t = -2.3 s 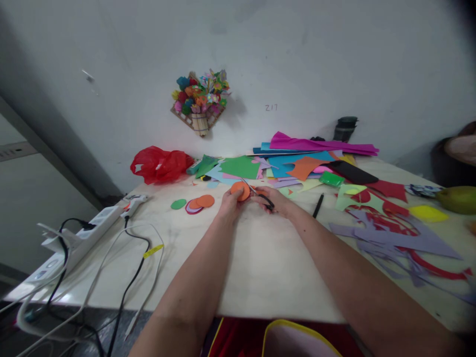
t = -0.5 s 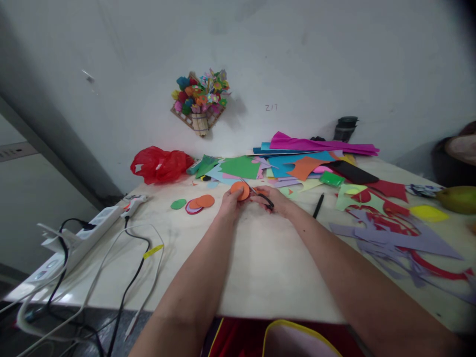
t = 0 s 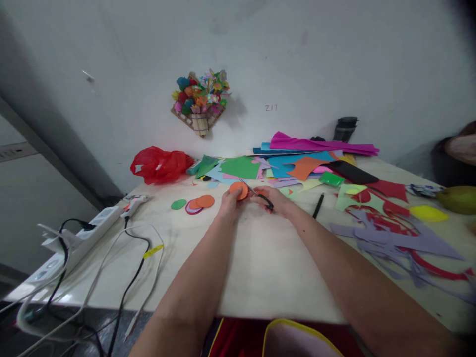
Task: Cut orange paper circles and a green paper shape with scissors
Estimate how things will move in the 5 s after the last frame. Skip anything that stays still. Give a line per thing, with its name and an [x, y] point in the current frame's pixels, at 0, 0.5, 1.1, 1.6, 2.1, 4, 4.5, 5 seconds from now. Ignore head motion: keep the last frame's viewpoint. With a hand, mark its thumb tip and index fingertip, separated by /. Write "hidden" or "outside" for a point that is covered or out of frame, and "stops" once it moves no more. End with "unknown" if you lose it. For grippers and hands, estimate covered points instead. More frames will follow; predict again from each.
black-handled scissors: [260, 197] [260, 197] hidden hidden [259, 197] [279, 186] [276, 185] [272, 184]
orange paper circle: [239, 190] [239, 190] [241, 190] [240, 190] [239, 190] hidden [215, 203] [215, 203]
left hand: [244, 187]/[243, 186] [245, 185]/[244, 186] [246, 187]/[245, 187] [244, 186]/[244, 186] [246, 185]/[244, 186] [210, 194]/[209, 189] [229, 192]/[231, 190] [249, 195]/[250, 197]

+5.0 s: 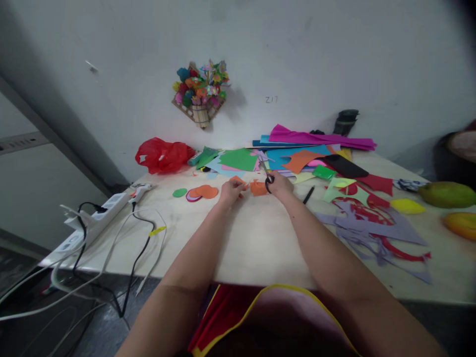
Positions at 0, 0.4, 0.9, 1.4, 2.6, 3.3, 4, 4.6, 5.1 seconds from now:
black-handled scissors: [267, 176] [265, 179] [267, 178] [279, 170] [266, 167] [277, 168] [265, 172] [261, 181] [262, 184]
orange paper piece: [259, 188] [258, 188] [259, 185] [260, 175] [256, 183] [250, 179] [248, 182] [238, 179] [236, 179]
left hand: [244, 186]/[245, 188] [254, 187]/[252, 187] [255, 184]/[259, 182] [249, 177]/[255, 174] [256, 187]/[252, 191] [251, 176]/[246, 181] [252, 181]/[250, 182] [243, 176]/[241, 178] [240, 174]/[237, 176]
right hand: [266, 183]/[267, 176] [267, 185]/[265, 179] [267, 183]/[266, 176] [268, 168]/[273, 168] [258, 175]/[261, 167] [267, 171]/[268, 168] [260, 181]/[259, 169] [250, 184]/[256, 185] [252, 187]/[259, 192]

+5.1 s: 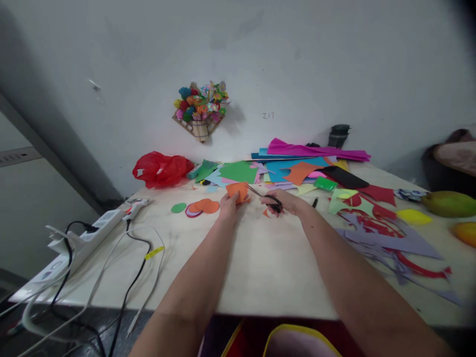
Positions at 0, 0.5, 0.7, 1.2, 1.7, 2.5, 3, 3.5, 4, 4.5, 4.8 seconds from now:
left hand: [242, 187]/[239, 189] [241, 187]/[239, 189] [240, 187]/[238, 189] [240, 186]/[237, 189] [242, 188]/[241, 189] [250, 193]/[247, 192] [250, 194]/[248, 193] [249, 193]/[248, 193] [248, 190]/[244, 192] stops

